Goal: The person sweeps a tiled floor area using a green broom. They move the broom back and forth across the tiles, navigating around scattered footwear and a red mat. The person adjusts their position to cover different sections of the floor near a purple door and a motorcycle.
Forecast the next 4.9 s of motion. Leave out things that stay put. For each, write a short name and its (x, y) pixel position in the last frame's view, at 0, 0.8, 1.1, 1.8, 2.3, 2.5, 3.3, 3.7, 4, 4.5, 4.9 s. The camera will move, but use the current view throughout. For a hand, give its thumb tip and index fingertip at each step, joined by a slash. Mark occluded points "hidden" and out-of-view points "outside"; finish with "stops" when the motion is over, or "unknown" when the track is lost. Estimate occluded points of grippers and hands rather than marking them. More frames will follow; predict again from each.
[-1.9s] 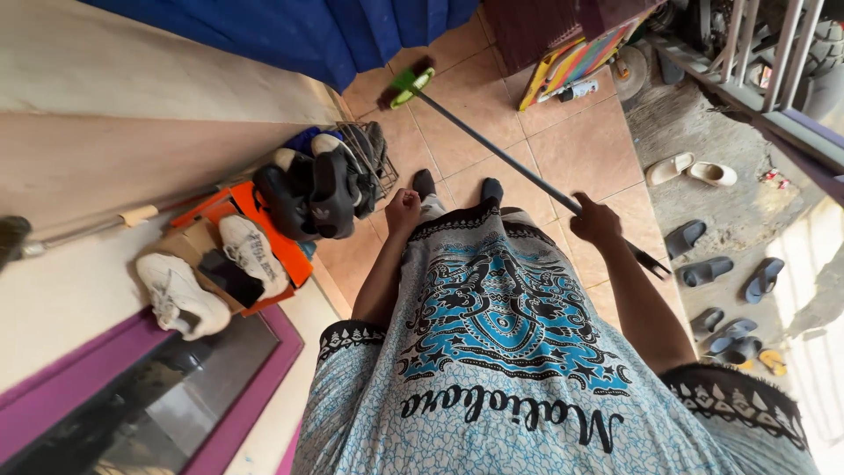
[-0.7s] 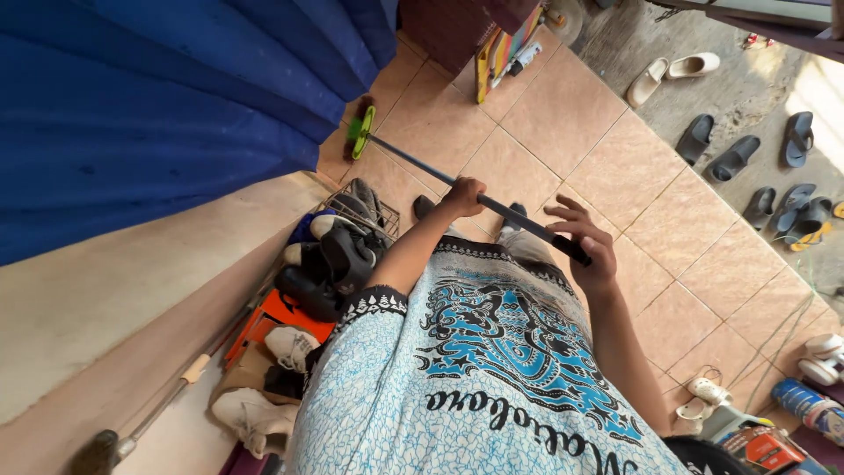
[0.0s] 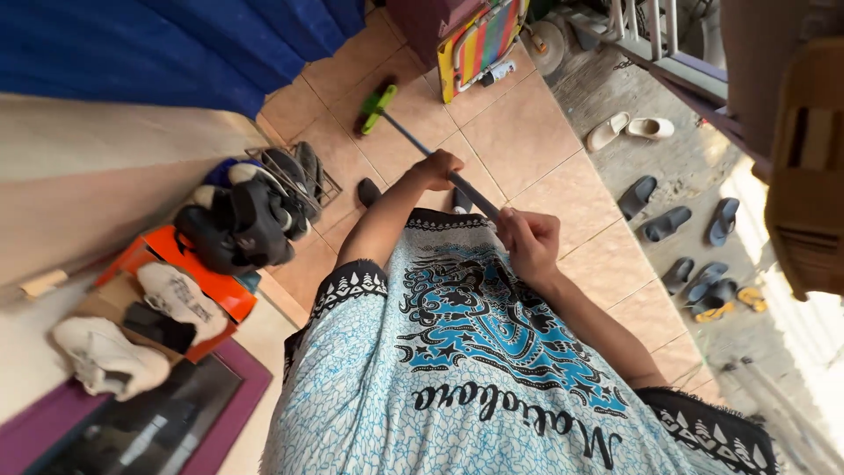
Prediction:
green broom with gray handle: (423, 149) (371, 146) (275, 132) (278, 134) (292, 133) (291, 131) (338, 125) (382, 104) (455, 152) (436, 135) (441, 163)
left hand: (453, 179)/(451, 176) (420, 144)/(413, 157) (338, 130)/(336, 139) (361, 148)/(347, 153) (368, 140)/(355, 146) (362, 133)/(354, 142) (394, 154)/(391, 153) (413, 138)/(413, 131) (489, 185)/(481, 179) (469, 162)/(464, 153) (451, 195)/(447, 190)
right hand: (511, 211)/(509, 247) (430, 264)/(442, 250) (336, 219)/(363, 223) (302, 224)/(322, 216) (326, 188)/(349, 188) (318, 195)/(330, 192) (381, 229)/(392, 231) (418, 201)/(423, 203) (533, 236)/(551, 243) (551, 201)/(560, 211) (517, 254)/(520, 261)

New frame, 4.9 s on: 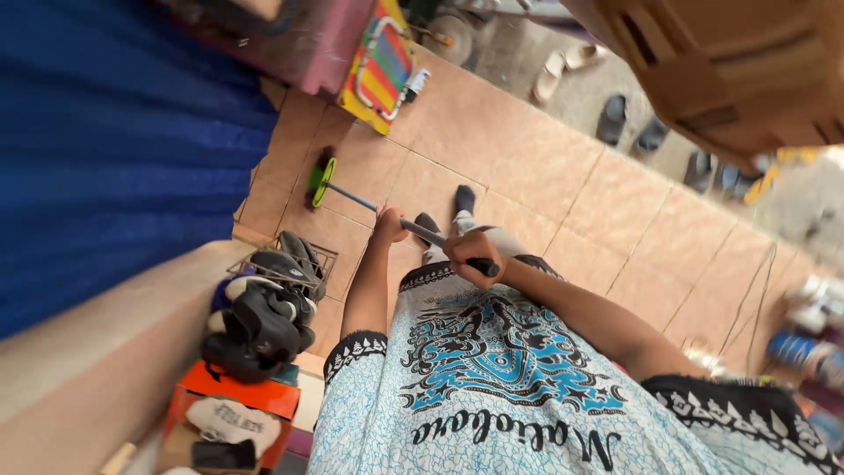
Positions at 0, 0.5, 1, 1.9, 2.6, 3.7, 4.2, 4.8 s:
green broom with gray handle: (373, 208) (489, 205) (669, 195) (632, 208) (708, 155) (527, 323) (521, 317) (564, 262)
left hand: (411, 223)/(405, 221) (494, 216)/(487, 218) (634, 211)/(638, 206) (618, 207)/(603, 211) (660, 172)/(651, 181) (528, 293)/(517, 290) (525, 285)/(521, 281) (555, 242)/(555, 233)
right hand: (459, 265)/(466, 269) (580, 262)/(592, 264) (799, 273)/(821, 276) (793, 224)/(793, 248) (827, 268)/outside (611, 330)/(636, 329) (621, 306)/(640, 313) (696, 253)/(723, 255)

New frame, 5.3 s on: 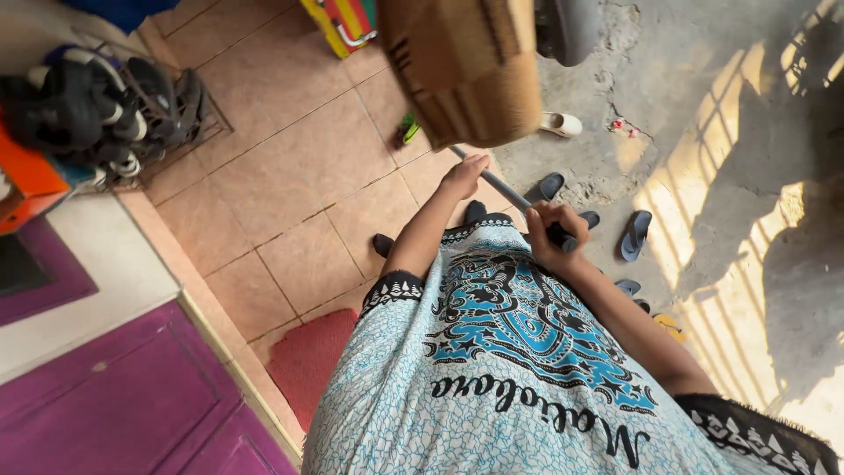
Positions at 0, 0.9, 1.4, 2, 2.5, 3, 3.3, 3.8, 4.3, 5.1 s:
green broom with gray handle: (462, 156) (479, 169) (394, 254) (394, 271) (486, 223) (515, 215) (401, 252) (301, 297) (328, 272) (460, 212)
left hand: (471, 177)/(485, 169) (484, 187)/(497, 178) (420, 243)/(422, 236) (416, 265)/(420, 254) (501, 227)/(503, 215) (560, 209)/(545, 200) (451, 209)/(443, 220) (349, 269)/(336, 271) (375, 258)/(368, 239) (496, 220)/(490, 204)
right hand: (534, 207)/(546, 226) (569, 217)/(586, 236) (466, 272)/(472, 277) (458, 324)/(464, 332) (596, 261)/(605, 270) (638, 248)/(670, 256) (521, 259)/(533, 265) (353, 305)/(355, 308) (377, 287)/(380, 290) (475, 258)/(485, 260)

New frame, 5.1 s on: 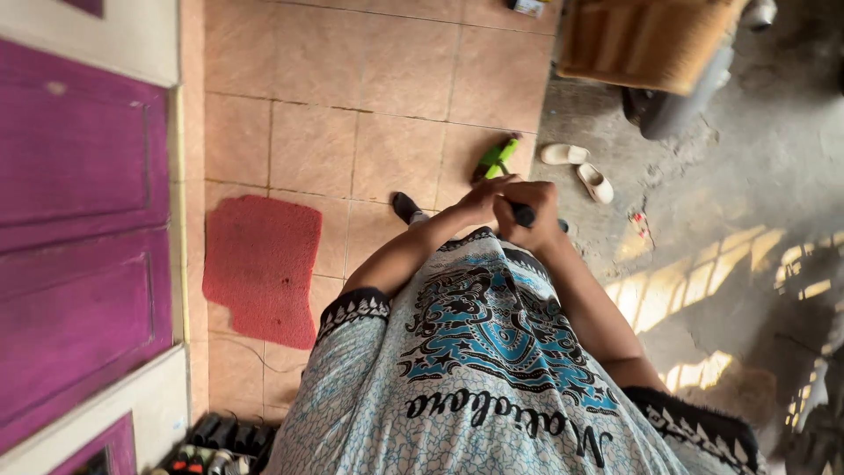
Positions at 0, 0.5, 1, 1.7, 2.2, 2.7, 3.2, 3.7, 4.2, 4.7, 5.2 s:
green broom with gray handle: (504, 168) (500, 168) (471, 170) (183, 102) (92, 54) (31, 11) (35, 62) (59, 85) (94, 104) (163, 145) (192, 156)
left hand: (518, 203)/(524, 186) (481, 181)/(493, 178) (450, 190)/(454, 180) (325, 150)/(303, 125) (247, 141)/(233, 119) (196, 75)/(170, 78) (151, 79)/(140, 94) (161, 107)/(165, 109) (183, 127)/(189, 129) (231, 158)/(234, 156) (257, 173)/(252, 175)
right hand: (503, 202)/(509, 211) (432, 204)/(447, 206) (375, 240)/(378, 231) (254, 169)/(276, 178) (139, 101)/(149, 95) (76, 49)/(84, 39) outside outside/(8, 66) (53, 96)/(70, 110) (140, 176)/(155, 187) (180, 194)/(191, 202)

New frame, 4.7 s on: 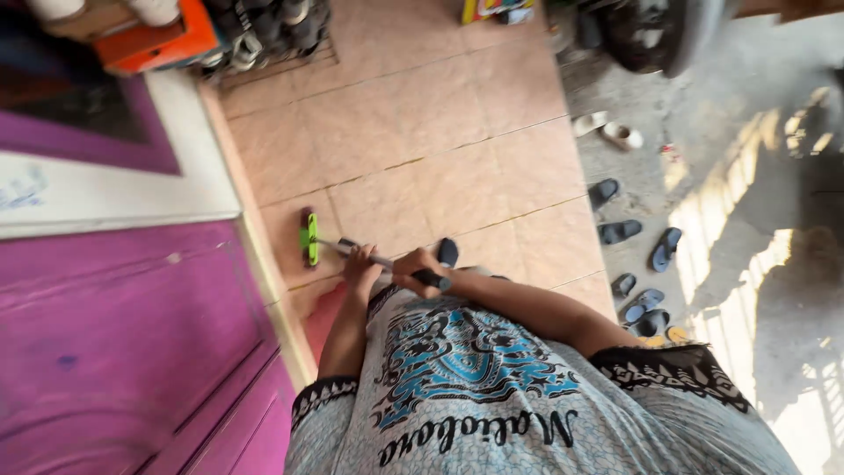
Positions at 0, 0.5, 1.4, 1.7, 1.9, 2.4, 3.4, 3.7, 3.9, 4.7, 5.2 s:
green broom with gray handle: (351, 252) (379, 250) (424, 209) (495, 171) (539, 154) (631, 126) (605, 141) (602, 139) (585, 138) (326, 268) (323, 320)
left hand: (380, 243)/(376, 241) (408, 246)/(400, 251) (439, 217)/(433, 224) (495, 188)/(484, 193) (529, 172)/(516, 179) (602, 135)/(594, 138) (677, 143)/(649, 150) (656, 153)/(630, 170) (672, 157)/(643, 163) (436, 230)/(434, 236) (407, 321)/(399, 345)
right hand: (402, 278)/(414, 283) (441, 278)/(445, 282) (488, 228)/(502, 233) (575, 182)/(579, 190) (606, 162)/(619, 171) (614, 121)/(625, 131) (556, 165)/(562, 166) (565, 152)/(571, 156) (548, 156)/(549, 151) (350, 259)/(344, 255) (365, 313)/(360, 310)

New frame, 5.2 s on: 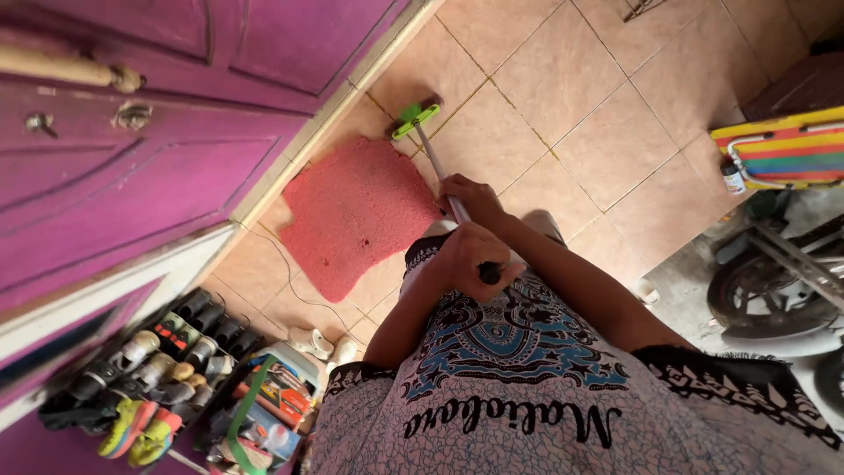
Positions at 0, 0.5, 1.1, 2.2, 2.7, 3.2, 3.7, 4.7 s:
green broom with gray handle: (439, 172) (427, 163) (472, 164) (653, 394) (590, 352) (603, 399) outside (514, 472)
left hand: (519, 266)/(491, 269) (483, 210)/(469, 227) (552, 225)/(557, 233) (771, 452)/(778, 466) (664, 425)/(682, 424) outside outside outside
right hand: (441, 202)/(443, 195) (439, 178)/(429, 174) (507, 172)/(494, 174) (632, 342)/(631, 343) (566, 300)/(558, 304) (596, 354)/(587, 346) (608, 428)/(608, 425) (520, 422)/(512, 420)

